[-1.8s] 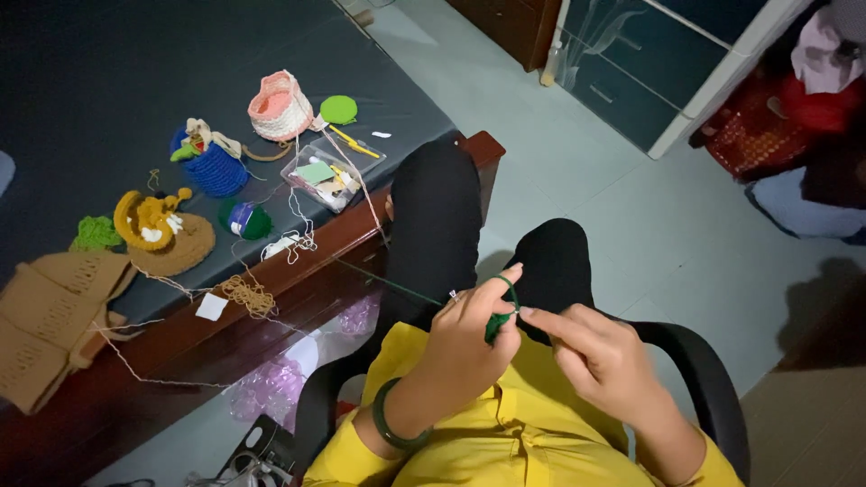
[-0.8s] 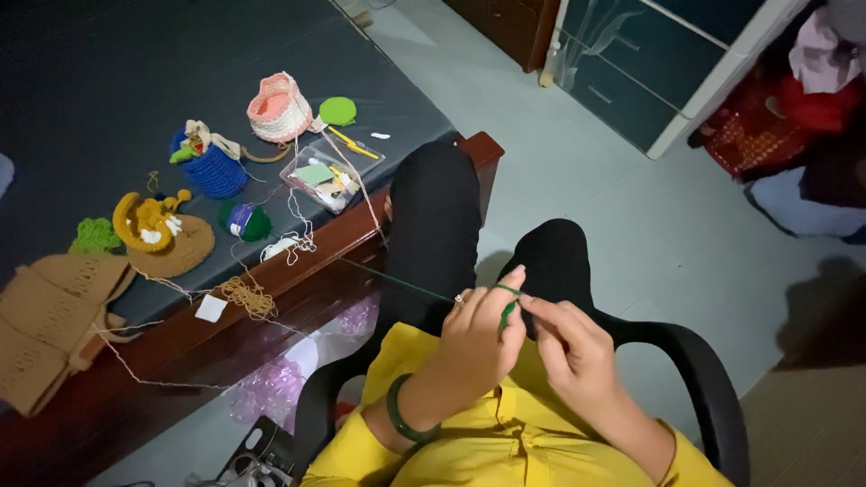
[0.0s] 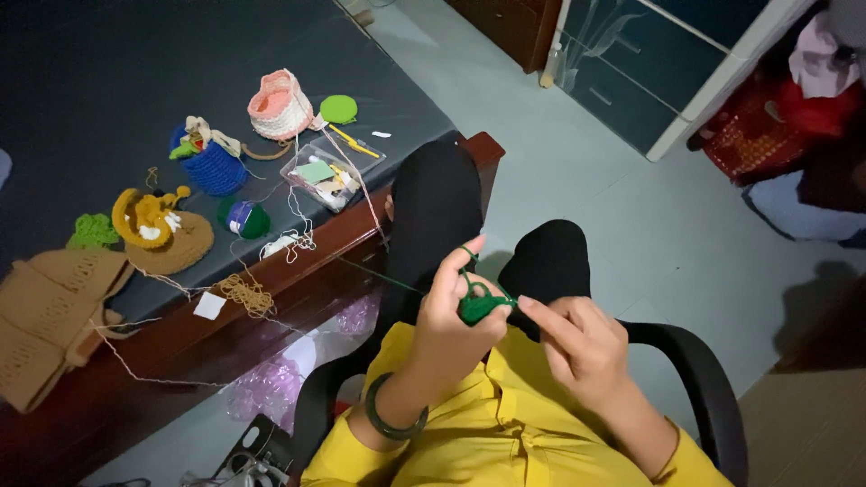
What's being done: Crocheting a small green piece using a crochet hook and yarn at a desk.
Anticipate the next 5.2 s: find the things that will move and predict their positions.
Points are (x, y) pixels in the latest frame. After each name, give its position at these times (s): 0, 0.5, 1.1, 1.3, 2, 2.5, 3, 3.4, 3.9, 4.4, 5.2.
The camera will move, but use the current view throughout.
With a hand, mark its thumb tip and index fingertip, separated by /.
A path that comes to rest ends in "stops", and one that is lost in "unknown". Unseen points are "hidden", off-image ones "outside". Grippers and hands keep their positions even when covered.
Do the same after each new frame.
small dark green crochet piece: (482, 307) (483, 305) (486, 300) (491, 291) (494, 295) (501, 302) (496, 318) (492, 321) (492, 318) (493, 317) (513, 314)
yellow-handled crochet hook: (524, 304) (522, 311) (530, 312) (531, 314) (529, 323) (539, 330) (539, 327) (529, 323) (526, 318) (524, 317) (545, 310)
left hand: (502, 312)/(481, 240) (498, 313)/(489, 244) (508, 317)/(504, 250) (508, 317)/(509, 253) (496, 324)/(517, 263) (504, 332)/(524, 272) (505, 316)/(513, 306) (497, 322)/(514, 275) (496, 320)/(515, 272) (495, 321)/(514, 274) (530, 315)/(522, 304)
right hand: (559, 320)/(525, 303) (553, 326)/(522, 309) (549, 323)/(532, 310) (562, 322)/(537, 312) (548, 332)/(527, 318) (550, 335)/(530, 320) (549, 332)/(527, 315) (565, 330)/(529, 316) (573, 335)/(527, 316) (570, 337)/(526, 315) (551, 319)/(545, 303)

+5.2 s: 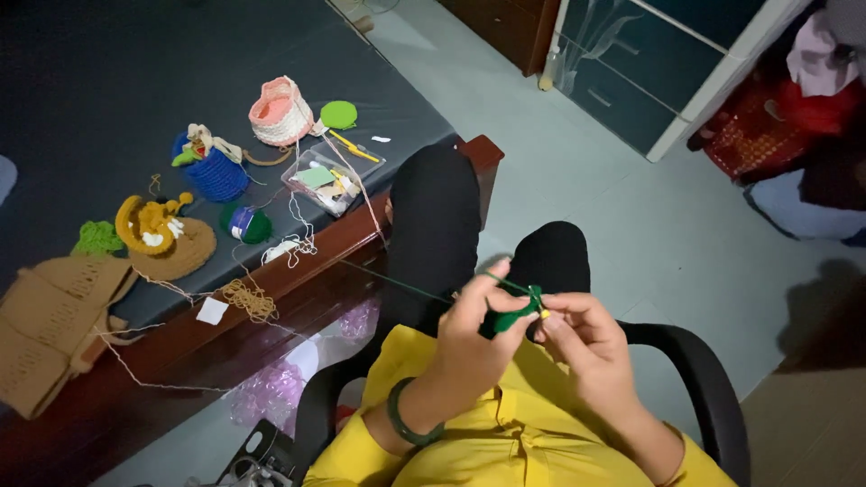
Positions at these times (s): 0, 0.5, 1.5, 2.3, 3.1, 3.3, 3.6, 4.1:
small dark green crochet piece: (511, 317) (487, 299) (496, 294) (502, 300) (501, 325) stops
yellow-handled crochet hook: (544, 313) (525, 306) (533, 317) (543, 323) (528, 324) stops
left hand: (528, 317)/(520, 306) (500, 303)/(485, 246) (510, 323)/(516, 262) (514, 319)/(521, 273) (498, 310)/(503, 261) (498, 309)/(501, 261) (503, 309)/(503, 262) (497, 301)/(501, 258)
right hand: (550, 321)/(544, 305) (558, 323)/(525, 305) (561, 327)/(536, 316) (555, 329)/(531, 309) (558, 332)/(526, 319) (564, 333)/(523, 322) stops

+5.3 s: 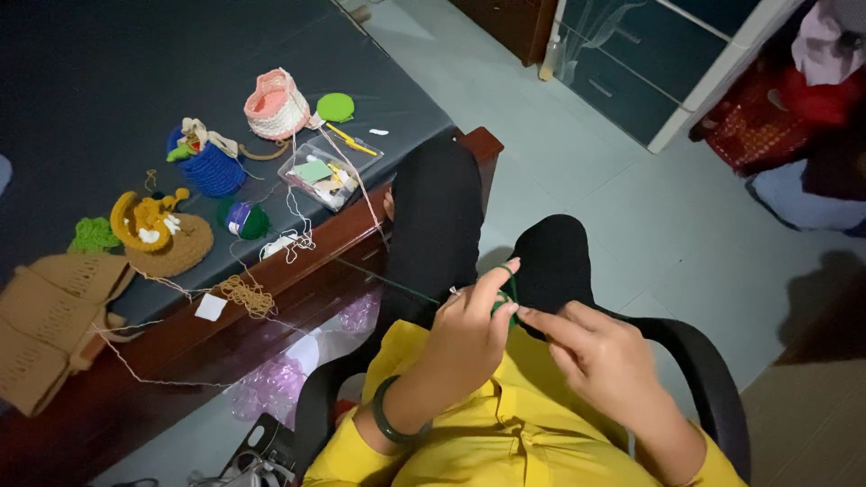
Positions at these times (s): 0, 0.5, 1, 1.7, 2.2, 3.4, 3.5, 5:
small dark green crochet piece: (505, 310) (522, 288) (535, 294) (509, 304) (510, 307) (509, 306) (509, 304) (516, 306)
yellow-handled crochet hook: hidden hidden (543, 301) (548, 316) (544, 317) stops
left hand: (507, 303)/(518, 266) (508, 303)/(514, 271) (531, 308)/(486, 243) (503, 302)/(488, 240) (511, 306)/(500, 247) (521, 326)/(511, 245) (523, 325)/(515, 248) (528, 329)/(528, 270)
right hand: (562, 334)/(528, 315) (554, 317)/(536, 295) (560, 317)/(545, 301) (557, 324)/(536, 305) (555, 323)/(530, 297) (552, 329)/(541, 318) (553, 328)/(543, 318) (552, 326)/(536, 297)

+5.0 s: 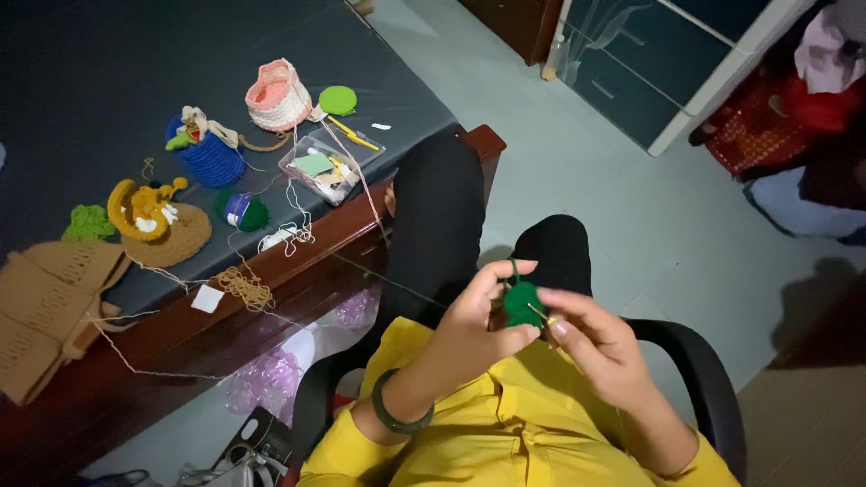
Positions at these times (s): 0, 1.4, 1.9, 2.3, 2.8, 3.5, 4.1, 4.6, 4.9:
small dark green crochet piece: (522, 306) (539, 313) (552, 341) (538, 325) (554, 324) (535, 322) (546, 331) (553, 339) (552, 353)
yellow-handled crochet hook: (548, 321) (572, 313) (578, 334) (568, 325) (567, 321) (565, 317) (572, 322) (575, 326) (578, 336)
left hand: (534, 329)/(535, 270) (556, 327)/(533, 256) (493, 264)/(520, 262) (517, 296)/(536, 307) (534, 306)/(532, 324) (527, 301)/(520, 315) (533, 302)/(529, 317) (522, 312)/(524, 333) (506, 300)/(506, 320)
right hand: (557, 327)/(542, 297) (554, 315)/(549, 311) (564, 337)/(557, 351) (556, 332)/(545, 321) (559, 326)/(542, 308) (551, 322)/(548, 305) (554, 324)/(548, 315) (567, 334)/(555, 314) (566, 341)/(550, 333)

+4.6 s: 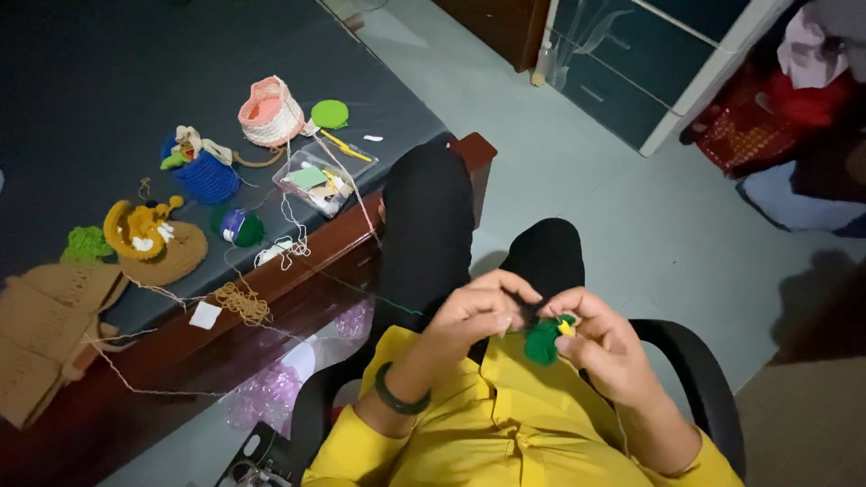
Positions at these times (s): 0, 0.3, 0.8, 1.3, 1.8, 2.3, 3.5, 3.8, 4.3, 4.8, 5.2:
small dark green crochet piece: (544, 341) (542, 355) (516, 323) (523, 336) (512, 322) (519, 351) (508, 324) (523, 319) (519, 326) (509, 326) (512, 323)
yellow-handled crochet hook: (566, 327) (567, 337) (555, 326) (554, 323) (553, 328) (548, 339) (542, 327) (545, 313) (542, 323) (552, 321) (556, 322)
left hand: (510, 315)/(513, 336) (493, 303)/(497, 324) (528, 328)/(538, 277) (528, 337)/(538, 292) (525, 325)/(513, 255) (496, 290)/(500, 265) (532, 338)/(531, 317) (512, 311)/(527, 284) (503, 320)/(511, 287) (497, 311)/(506, 279) (502, 308)/(510, 275)
right hand: (557, 335)/(545, 316) (556, 342)/(540, 335) (543, 336)/(542, 311) (552, 333)/(544, 316) (533, 336)/(524, 308) (532, 346)/(522, 351) (536, 336)/(522, 315) (545, 324)/(534, 294) (548, 323)/(527, 308) (566, 331)/(522, 318) (573, 332)/(528, 321)

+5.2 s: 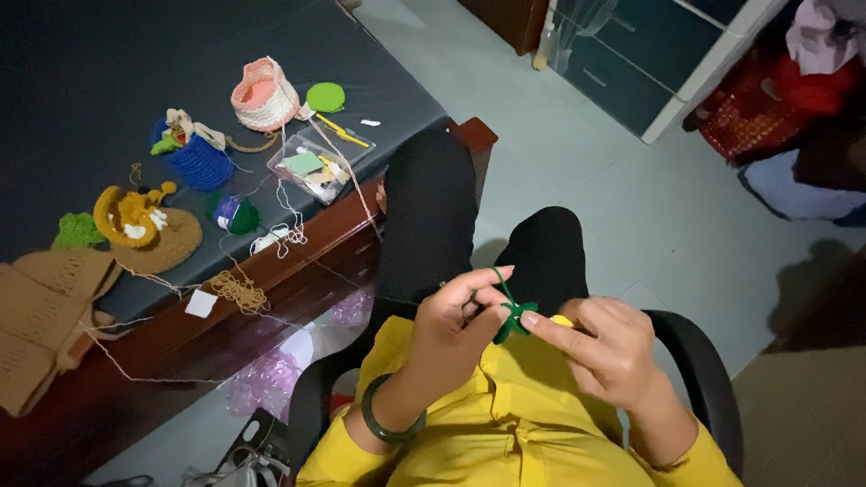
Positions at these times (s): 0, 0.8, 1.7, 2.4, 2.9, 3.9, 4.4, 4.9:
small dark green crochet piece: (513, 319) (520, 309) (534, 287) (527, 284) (509, 290) (509, 310) (505, 309) (497, 307)
yellow-handled crochet hook: (558, 319) (561, 317) hidden (523, 295) (519, 295) (535, 316) stops
left hand: (503, 304)/(511, 270) (503, 302)/(515, 290) (517, 307)/(520, 299) (509, 299)/(486, 250) (489, 297)/(489, 245) (500, 308)/(488, 232) (505, 310)/(490, 234) (503, 302)/(482, 228)
right hand: (575, 329)/(530, 318) (577, 322)/(537, 309) (561, 324)/(537, 302) (544, 316)/(528, 296) (551, 313)/(518, 295) (544, 321)/(521, 294) stops

